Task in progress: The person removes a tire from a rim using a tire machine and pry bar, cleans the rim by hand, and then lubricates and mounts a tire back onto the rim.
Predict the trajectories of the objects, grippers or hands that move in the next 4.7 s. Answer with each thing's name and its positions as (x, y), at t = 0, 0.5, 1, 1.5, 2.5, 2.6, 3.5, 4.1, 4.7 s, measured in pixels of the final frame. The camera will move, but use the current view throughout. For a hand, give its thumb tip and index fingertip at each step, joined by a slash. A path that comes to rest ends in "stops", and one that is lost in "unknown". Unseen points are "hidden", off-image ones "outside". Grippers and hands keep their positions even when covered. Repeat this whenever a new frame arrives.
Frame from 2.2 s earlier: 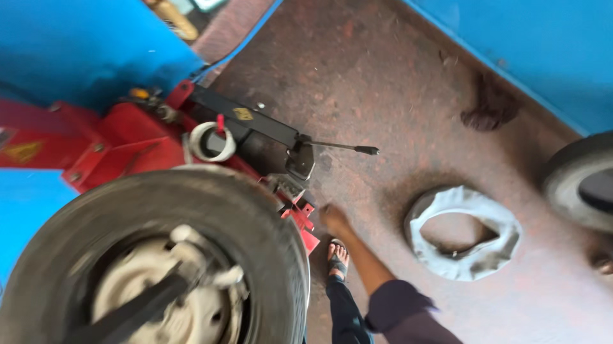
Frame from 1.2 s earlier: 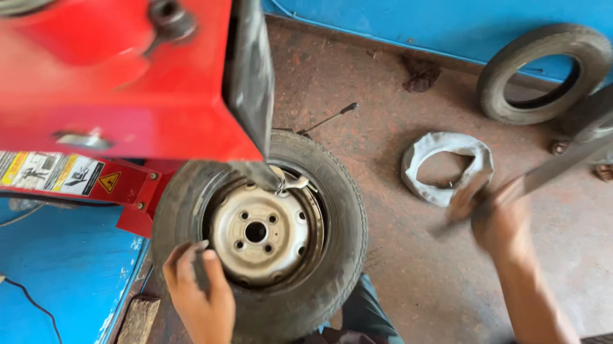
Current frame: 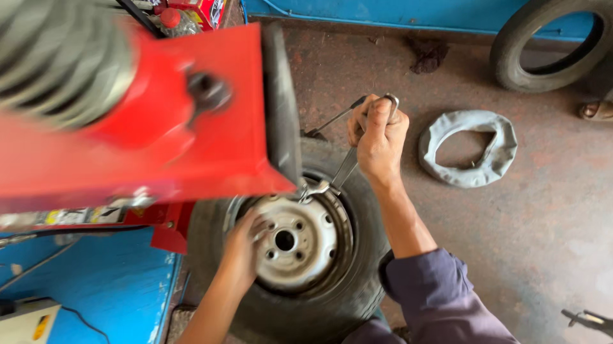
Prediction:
worn black tire: (290, 241) (290, 241) (290, 241) (290, 241) (248, 218) (252, 218) (282, 227) stops
steel wheel rim: (285, 240) (285, 240) (285, 240) (285, 240) (285, 240) (285, 240) (280, 223) stops
flat metal pry bar: (359, 148) (343, 172) (316, 220) outside (279, 283) (280, 293) (272, 294) (252, 284) (240, 280)
left hand: (245, 225)/(255, 220) (210, 183)/(237, 175) (204, 189)/(236, 181) (286, 243)/(298, 238) (305, 273)/(268, 263) (305, 272)/(267, 264) (294, 291)/(266, 269) (272, 284)/(252, 256) (260, 275)/(244, 247)
right hand: (388, 106)/(367, 135) (367, 144)/(344, 154) (359, 194)/(333, 211) outside/(232, 343) (310, 201)/(315, 170) (310, 204)/(317, 172) (309, 173)/(316, 140) (326, 188)/(344, 158) (316, 173)/(318, 141)

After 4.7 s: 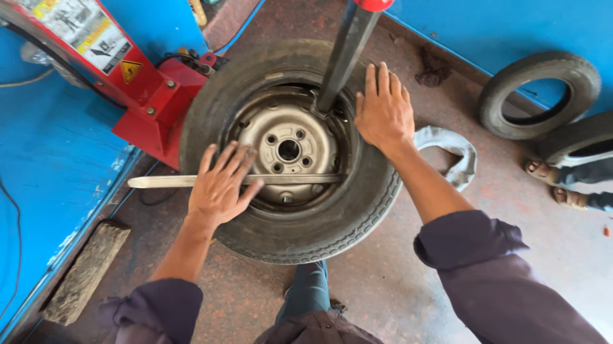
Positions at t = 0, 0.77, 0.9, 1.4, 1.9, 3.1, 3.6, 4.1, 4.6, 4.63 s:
worn black tire: (292, 151) (298, 154) (298, 154) (292, 155) (293, 155) (279, 151) (275, 154) (283, 142) (295, 139) (297, 139)
flat metal pry bar: (238, 181) (233, 170) (235, 170) (228, 155) (229, 144) (202, 179) (335, 131) (444, 152) (405, 195) (400, 194)
left hand: (261, 183)/(253, 150) (247, 157)/(242, 134) (248, 155)/(242, 133) (242, 143)/(236, 119) (242, 133)/(225, 124) (185, 142)/(191, 175) (275, 172)/(255, 152) (310, 160)/(287, 159) (369, 164)/(329, 181) (370, 160)/(330, 177)
right hand: (359, 96)/(374, 65) (371, 99)/(393, 82) (372, 94)/(390, 70) (373, 112)/(392, 83) (374, 109)/(393, 92) (279, 173)/(296, 117) (350, 122)/(368, 134) (479, 171)/(481, 170) (401, 195)/(405, 195) (396, 194)/(400, 194)

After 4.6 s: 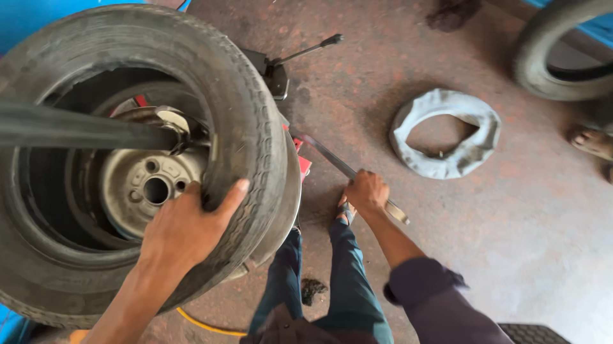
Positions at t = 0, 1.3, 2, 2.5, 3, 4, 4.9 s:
worn black tire: (120, 164) (163, 163) (215, 142) (234, 134) (328, 152) (341, 5) (341, 5)
steel wheel rim: (157, 188) (157, 188) (157, 188) (157, 188) (157, 188) (157, 188) (186, 209)
red tire changer swing arm with mounting head: (57, 129) hidden hidden outside hidden hidden hidden
left hand: (243, 187)/(204, 199) (221, 151)/(199, 180) (307, 138)/(283, 147) (303, 149)/(277, 161) (438, 102)/(395, 114) (415, 178)/(396, 182) (238, 126)/(205, 106)

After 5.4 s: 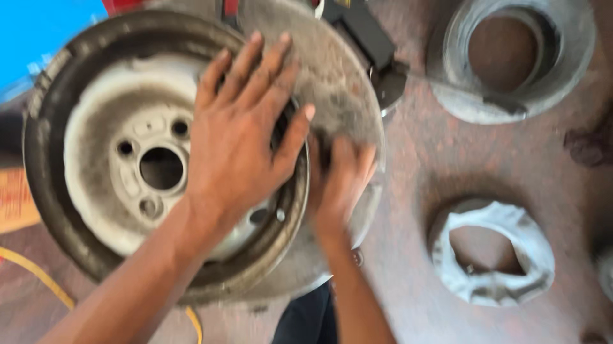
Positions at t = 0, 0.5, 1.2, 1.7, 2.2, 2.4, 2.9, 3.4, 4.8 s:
steel wheel rim: (165, 164) (158, 141) (163, 136) (163, 129) (165, 141) (167, 136) (162, 138) (161, 128) (156, 126)
small dark piece of sandpaper: (326, 158) (316, 107) (310, 110) (309, 110) (312, 168) (310, 89) (313, 159) (315, 85) (315, 79)
left hand: (305, 107)/(291, 56) (292, 84)/(277, 37) (261, 70)/outside (264, 57)/outside (248, 37)/outside (250, 50)/outside outside (257, 10)/outside (261, 9)/outside
right hand: (312, 144)/(326, 148) (307, 115)/(322, 105) (300, 104)/(314, 95) (297, 103)/(314, 96) (299, 153)/(312, 156) (296, 84)/(309, 89) (303, 131)/(323, 121) (303, 94)/(317, 96) (303, 74)/(315, 73)

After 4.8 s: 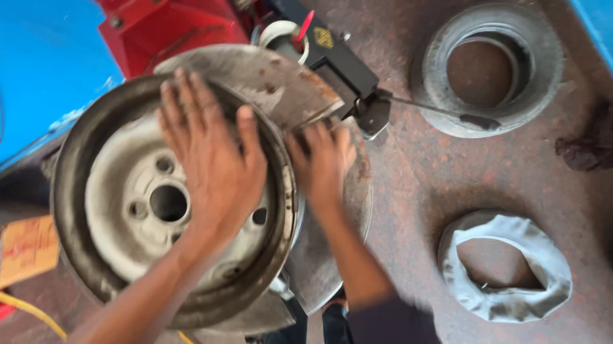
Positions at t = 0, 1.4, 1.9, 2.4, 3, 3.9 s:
steel wheel rim: (170, 203) (175, 204) (206, 213) (174, 214) (172, 201) (169, 211)
small dark piece of sandpaper: (303, 145) (315, 166) (332, 164) (321, 198) (311, 168) (316, 184)
left hand: (248, 116)/(192, 81) (253, 127)/(206, 89) (284, 122)/(230, 86) (248, 112)/(199, 79) (249, 120)/(196, 83) (255, 136)/(202, 96)
right hand: (292, 143)/(302, 140) (303, 156)/(314, 151) (322, 163)/(328, 152) (307, 187)/(319, 177) (301, 167)/(313, 157) (302, 172)/(312, 168)

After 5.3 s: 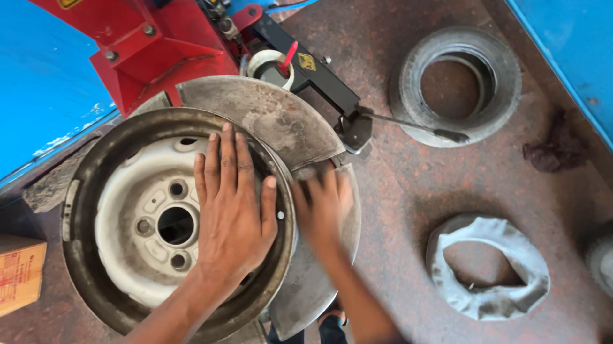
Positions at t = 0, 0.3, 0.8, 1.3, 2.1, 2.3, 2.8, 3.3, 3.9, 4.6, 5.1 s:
steel wheel rim: (177, 226) (179, 225) (176, 252) (134, 211) outside outside (164, 246) (157, 241) (190, 220) (187, 220) (176, 227)
small dark piece of sandpaper: (306, 191) (314, 240) (380, 303) (403, 319) (206, 304) (182, 314) outside (304, 300) (304, 263) (312, 204) (301, 240)
left hand: (268, 178)/(233, 134) (264, 189)/(238, 143) (257, 222)/(240, 181) (269, 259)/(245, 231) outside outside (55, 132)/(92, 151) (260, 256)/(256, 214) (303, 270)/(285, 198) (298, 272)/(280, 196) (267, 306)/(266, 225)
right hand: (294, 184)/(304, 176) (298, 234)/(316, 216) (360, 294)/(370, 292) (383, 317)/(393, 308) (190, 296)/(203, 287) (187, 282)/(194, 276) (248, 318)/(241, 306) (322, 289)/(316, 267) (299, 240)/(313, 234) (302, 192)/(314, 186) (289, 230)/(303, 218)

